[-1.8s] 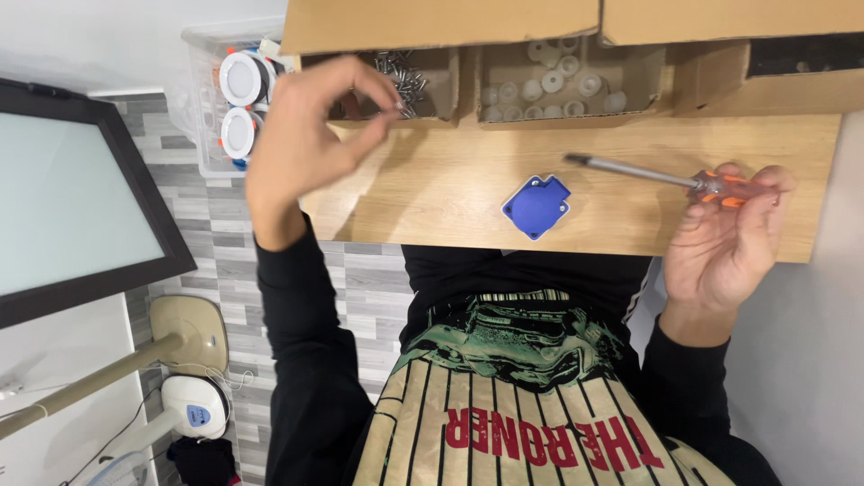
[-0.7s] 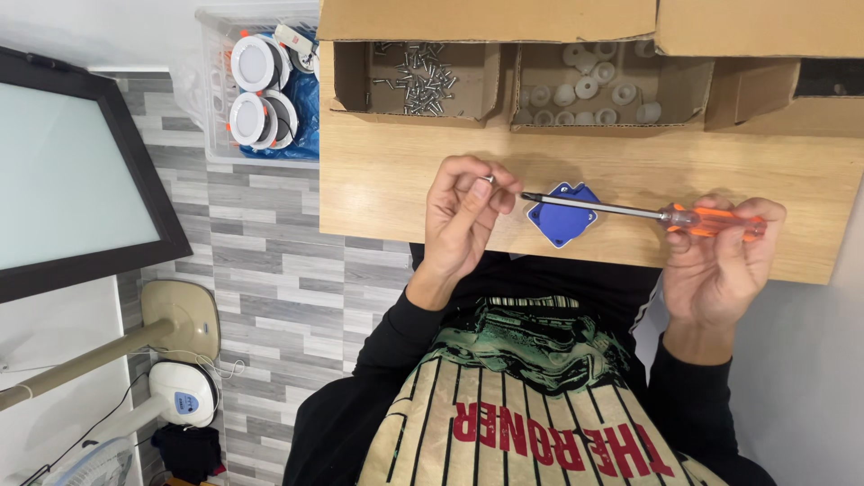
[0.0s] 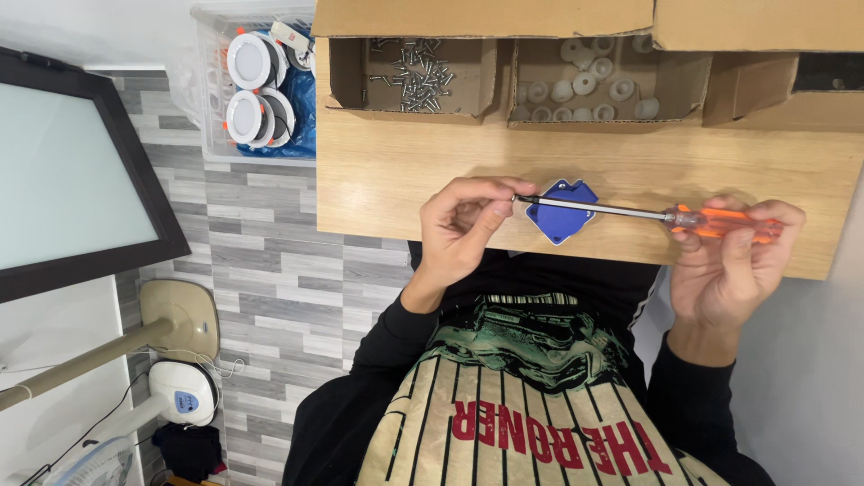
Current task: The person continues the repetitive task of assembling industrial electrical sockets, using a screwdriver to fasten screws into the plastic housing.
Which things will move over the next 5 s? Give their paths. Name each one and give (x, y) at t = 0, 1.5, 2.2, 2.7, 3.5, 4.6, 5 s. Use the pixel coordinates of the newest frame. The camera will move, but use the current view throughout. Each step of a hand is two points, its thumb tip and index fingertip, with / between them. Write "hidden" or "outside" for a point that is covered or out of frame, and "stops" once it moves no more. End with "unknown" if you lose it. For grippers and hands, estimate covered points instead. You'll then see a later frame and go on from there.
orange-handled screwdriver: (659, 216) (740, 244) (663, 225) (670, 224) (652, 238) (658, 257) (649, 232)
small silver screw: (514, 197) (576, 233) (588, 215) (588, 214) (584, 218) (592, 218) (595, 216)
left hand: (508, 206)/(510, 194) (559, 256)/(564, 185) (565, 238)/(569, 177) (563, 239)/(575, 184) stops
right hand: (740, 223)/(756, 215) outside (682, 252)/(726, 209) (737, 268)/(723, 106) (780, 269)/(660, 182) (722, 327)/(650, 272) (632, 252)/(697, 190)

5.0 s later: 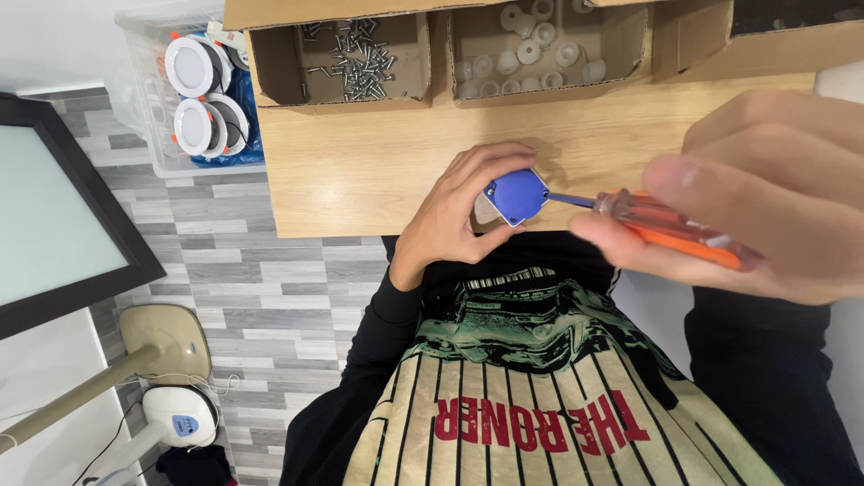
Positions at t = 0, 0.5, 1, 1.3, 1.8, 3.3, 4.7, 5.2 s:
orange-handled screwdriver: (602, 205) (607, 213) (594, 213) (589, 211) (594, 206) (594, 210) (612, 126) (440, 37)
left hand: (528, 221)/(532, 162) (531, 220)/(535, 163) (532, 224)/(535, 163) (530, 222)/(534, 163) (528, 222)/(533, 164) (530, 221)/(535, 163) (542, 232)/(522, 166) (544, 237)/(530, 167)
right hand: (589, 227)/(642, 156) (682, 259)/(636, 227) (545, 266)/(682, 224) (601, 260)/(584, 169) (597, 250)/(624, 204) (642, 247)/(620, 199) (713, 161)/(732, 89) (473, 79)/(506, 33)

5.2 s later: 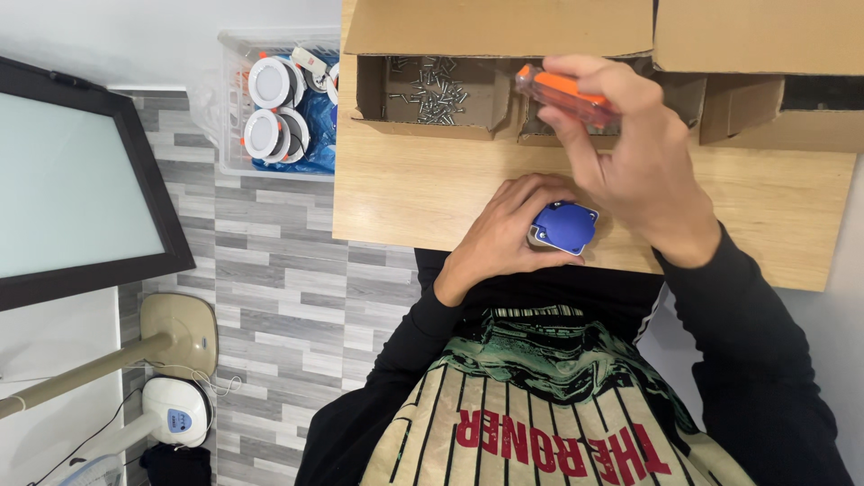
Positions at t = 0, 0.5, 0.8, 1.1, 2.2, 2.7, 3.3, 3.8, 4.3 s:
orange-handled screwdriver: (529, 78) (521, 77) (562, 84) (640, 96) (666, 169) (683, 222) (687, 228) (689, 226) (686, 217)
small silver screw: hidden hidden hidden (475, 69) (490, 138) (504, 202) (509, 210) (520, 214) (521, 214)
left hand: (582, 264)/(576, 200) (582, 263)/(575, 198) (582, 271)/(573, 197) (535, 218)/(531, 165) (490, 187)/(488, 143) (507, 208)/(503, 199) (512, 215)/(511, 205) (516, 221)/(516, 214) (517, 220)/(517, 215)
right hand: (549, 114)/(586, 80) (540, 104)/(574, 70) (618, 104)/(674, 79) (740, 116)/(790, 103) (778, 195)/(812, 179) (810, 240)/(813, 206) (821, 244)/(792, 220) (825, 244)/(786, 219) (814, 222)/(800, 193)

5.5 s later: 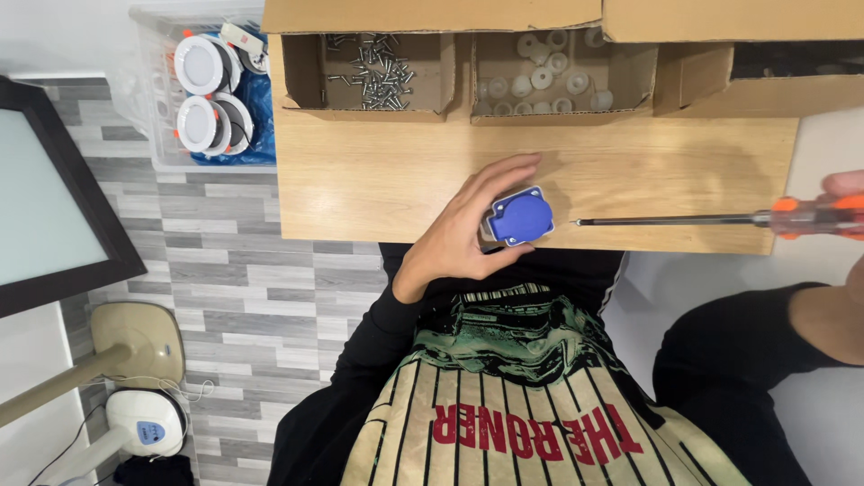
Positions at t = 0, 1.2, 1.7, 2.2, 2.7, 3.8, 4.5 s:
orange-handled screwdriver: (756, 219) (644, 214) (638, 235) (635, 231) (634, 232) (630, 222) (635, 218)
small silver screw: (575, 221) (559, 211) stops
right hand: (863, 271)/(834, 181) (632, 205)/(750, 205) (761, 281)/(668, 227) (693, 212)/(633, 219) (706, 278)/(646, 234) (672, 264)/(671, 201) (703, 251)/(732, 210)

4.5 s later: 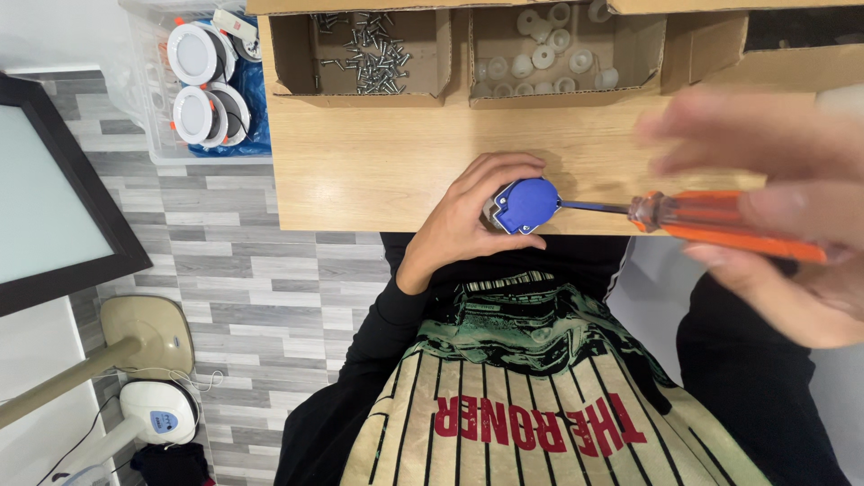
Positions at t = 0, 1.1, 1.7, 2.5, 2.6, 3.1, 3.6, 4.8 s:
orange-handled screwdriver: (637, 211) (632, 219) (616, 220) (616, 224) (616, 226) (625, 225) (617, 226) (614, 220)
small silver screw: (558, 203) (557, 202) (560, 205) (561, 204) (559, 204) (559, 201) (563, 204) (564, 241)
right hand: (710, 244)/(742, 202) (651, 195)/(627, 215) (602, 216)/(721, 241) (637, 249)/(716, 271) (602, 270)/(665, 208) (712, 267)/(641, 238) (608, 230)/(652, 218) (590, 183)/(663, 156)

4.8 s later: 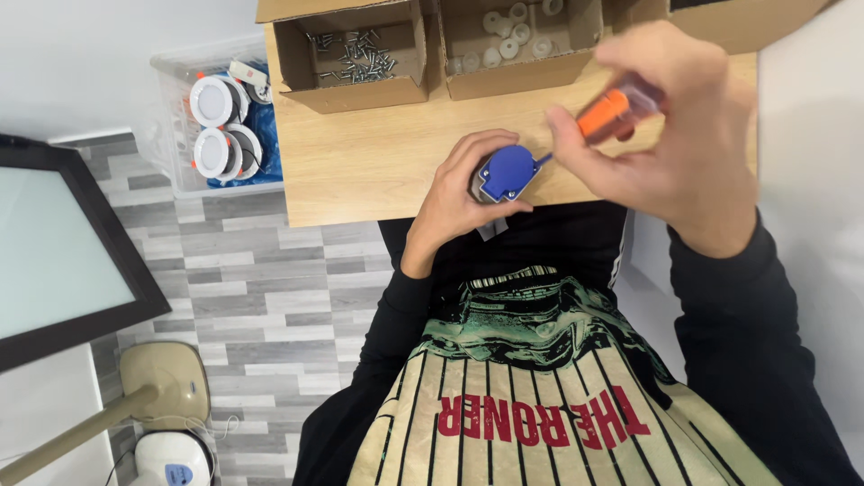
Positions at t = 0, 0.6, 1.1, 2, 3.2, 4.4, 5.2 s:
orange-handled screwdriver: (574, 138) (653, 117) (661, 103) (565, 104) stops
blue and white socket: (505, 174) (501, 178) (497, 172) (505, 159) (485, 160) (486, 178) (233, 186)
small silver screw: (535, 165) (529, 170) hidden hidden hidden (513, 197) hidden
left hand: (533, 211)/(516, 142) (528, 210)/(505, 142) (522, 192)/(497, 138) (499, 184)/(476, 137) (503, 191)/(485, 126) (498, 215)/(473, 149) (183, 191)/(219, 151)
right hand: (550, 110)/(601, 66) (718, 53)/(857, 21) (738, 64)/(779, 66) (608, 107)/(635, 94) (598, 114)/(619, 98) stops

